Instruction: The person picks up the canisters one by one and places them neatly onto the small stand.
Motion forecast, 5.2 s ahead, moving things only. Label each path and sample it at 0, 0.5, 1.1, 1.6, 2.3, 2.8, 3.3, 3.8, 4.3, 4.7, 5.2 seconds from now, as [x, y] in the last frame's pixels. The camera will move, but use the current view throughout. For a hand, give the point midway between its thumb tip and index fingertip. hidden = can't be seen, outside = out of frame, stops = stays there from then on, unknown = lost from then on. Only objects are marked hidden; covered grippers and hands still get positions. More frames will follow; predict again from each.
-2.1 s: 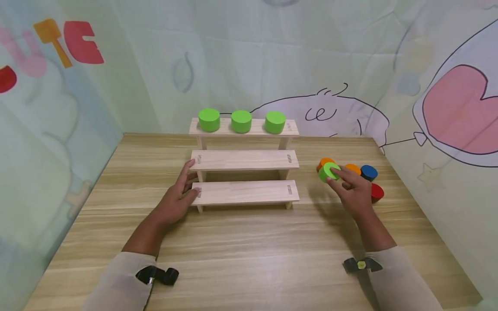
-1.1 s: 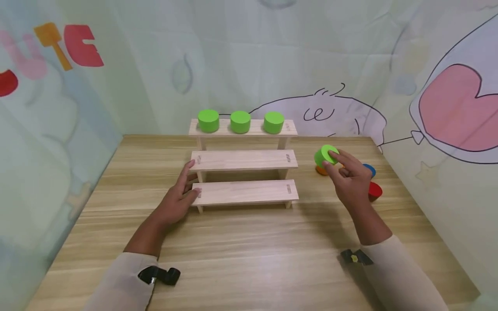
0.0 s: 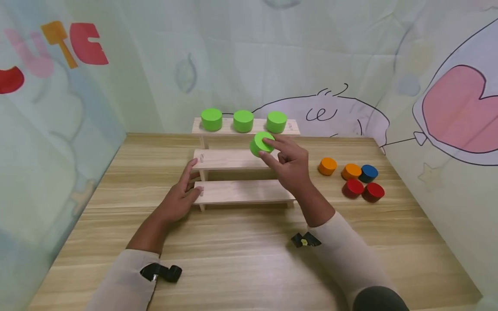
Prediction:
green round canister: [261, 144] [228, 147] [215, 150] [211, 153] stops
right hand: [252, 148] [219, 150] [204, 152] [200, 154] [202, 154] [215, 160] [246, 172] [271, 180] [300, 184] [319, 181] [336, 177]

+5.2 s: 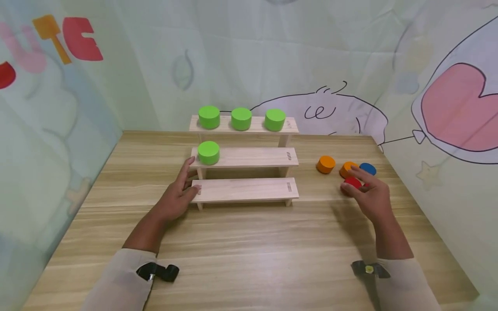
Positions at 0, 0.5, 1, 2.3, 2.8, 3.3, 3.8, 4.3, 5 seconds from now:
red round canister: [352, 186] [352, 187] [351, 186] [350, 186] [349, 185] [349, 182] [348, 179] [345, 175] [327, 163]
right hand: [334, 175] [337, 181] [335, 186] [337, 187] [336, 185] [337, 180] [338, 178] [334, 175] [318, 163]

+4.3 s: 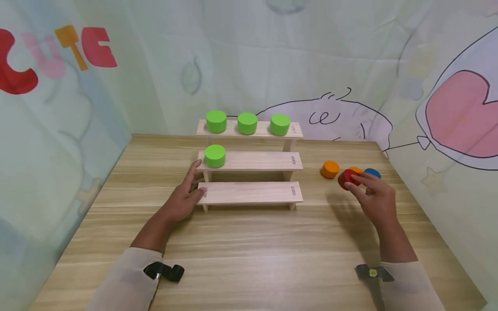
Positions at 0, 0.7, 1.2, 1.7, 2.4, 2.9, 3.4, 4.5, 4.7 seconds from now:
red round canister: [349, 179] [331, 166] [300, 154] [274, 147] [255, 153] [248, 156] stops
right hand: [338, 179] [322, 167] [291, 156] [263, 151] [242, 155] [236, 156] [237, 156] [286, 171] [297, 173]

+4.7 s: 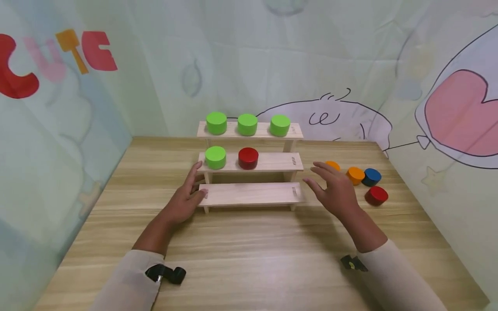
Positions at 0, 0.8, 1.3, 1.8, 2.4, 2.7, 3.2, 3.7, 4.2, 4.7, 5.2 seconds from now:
red round canister: [377, 195] [377, 195] [377, 195] [377, 195] [376, 194] [376, 194] [375, 194] [378, 188] [380, 178] [368, 168] [336, 157]
right hand: [298, 174] [343, 175] [357, 178] [362, 184] [363, 191] [363, 193] [364, 192] [366, 184] [367, 175] [355, 167] [323, 158]

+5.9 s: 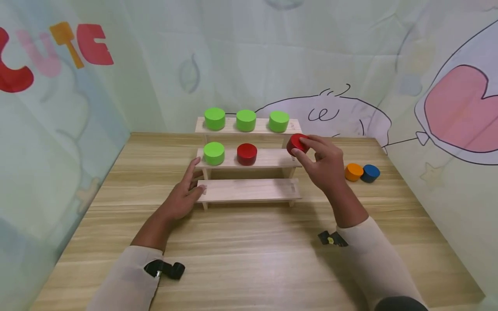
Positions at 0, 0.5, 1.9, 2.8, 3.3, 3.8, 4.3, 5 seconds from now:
red round canister: [298, 145] [286, 148] [283, 153] stops
right hand: [286, 145] [275, 148] [278, 156] [303, 159] [311, 161] [317, 161] stops

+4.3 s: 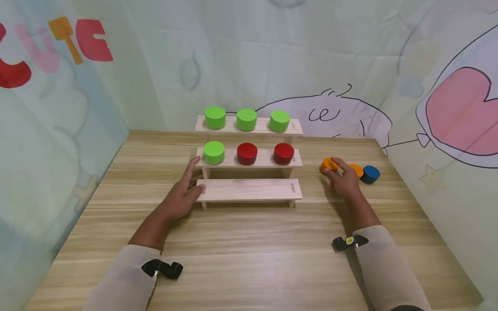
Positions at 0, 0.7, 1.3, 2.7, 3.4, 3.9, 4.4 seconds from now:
orange round canister: [329, 165] [329, 165] [329, 165] [327, 152] [311, 150] [279, 160] [249, 173]
right hand: [318, 162] [319, 164] [319, 163] [319, 151] [304, 152] [272, 163] [241, 176]

